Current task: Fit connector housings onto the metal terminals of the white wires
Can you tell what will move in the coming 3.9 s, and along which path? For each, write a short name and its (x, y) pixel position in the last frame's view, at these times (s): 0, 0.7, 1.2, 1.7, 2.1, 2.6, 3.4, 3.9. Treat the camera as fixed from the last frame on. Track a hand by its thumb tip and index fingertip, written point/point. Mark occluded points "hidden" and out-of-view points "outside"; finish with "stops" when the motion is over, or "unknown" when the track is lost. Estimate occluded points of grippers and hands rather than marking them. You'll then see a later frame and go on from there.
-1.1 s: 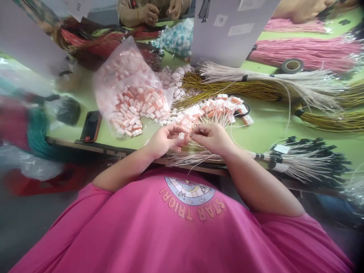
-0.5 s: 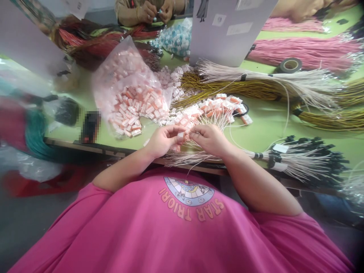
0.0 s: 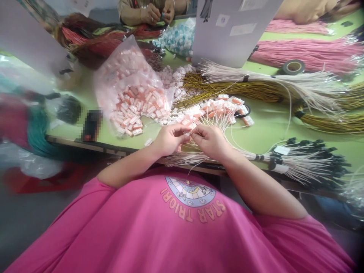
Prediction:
white and orange connector housing: (187, 134) (186, 133) (191, 123) hidden hidden hidden hidden hidden
white and orange connector housing: (148, 142) (148, 142) (151, 139) (153, 136) (183, 134) (183, 135) (187, 130) (188, 130)
left hand: (192, 137)/(191, 131) (192, 137)/(191, 131) (191, 130)/(192, 124) (156, 139)/(156, 136) (183, 134)/(183, 136) (188, 138)/(187, 131) (192, 136)/(192, 130) (192, 137)/(193, 131)
right hand: (193, 135)/(193, 139) (194, 133)/(195, 138) (197, 127)/(197, 133) (195, 130)/(192, 130) (194, 133)/(192, 135) (192, 135)/(189, 139) (194, 133)/(193, 139) (193, 134)/(194, 139)

